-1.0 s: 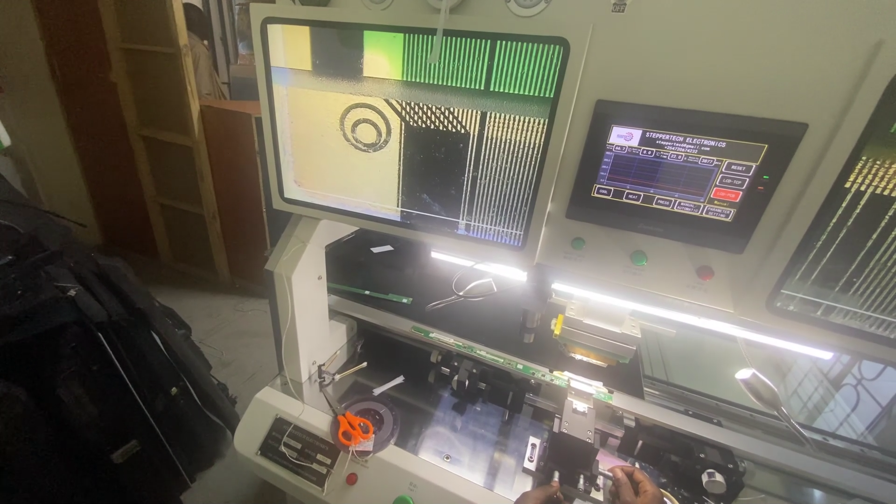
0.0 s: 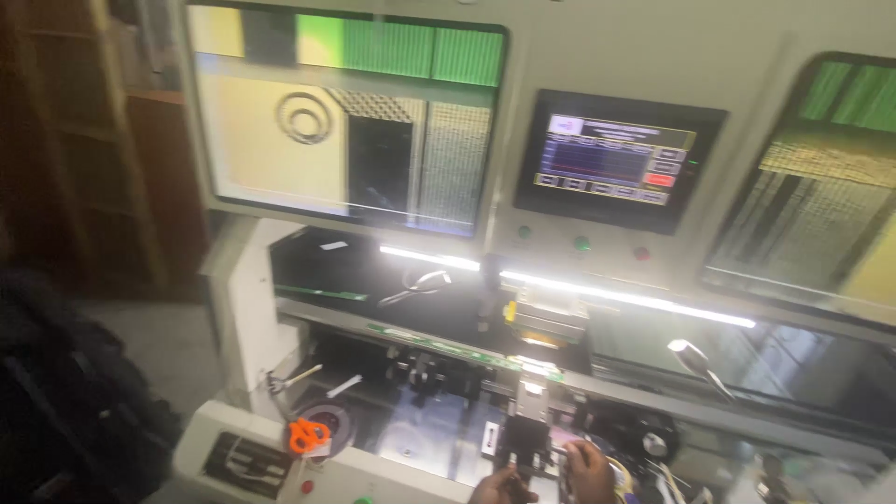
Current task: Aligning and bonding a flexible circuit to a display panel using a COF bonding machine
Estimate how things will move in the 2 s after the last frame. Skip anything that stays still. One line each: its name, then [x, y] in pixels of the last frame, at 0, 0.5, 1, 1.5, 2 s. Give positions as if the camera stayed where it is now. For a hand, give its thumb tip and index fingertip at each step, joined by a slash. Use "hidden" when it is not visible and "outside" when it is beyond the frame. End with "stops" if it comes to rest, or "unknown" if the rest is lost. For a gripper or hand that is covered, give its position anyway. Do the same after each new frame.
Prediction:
left hand: [515, 465]/[527, 469] [508, 470]/[515, 486] stops

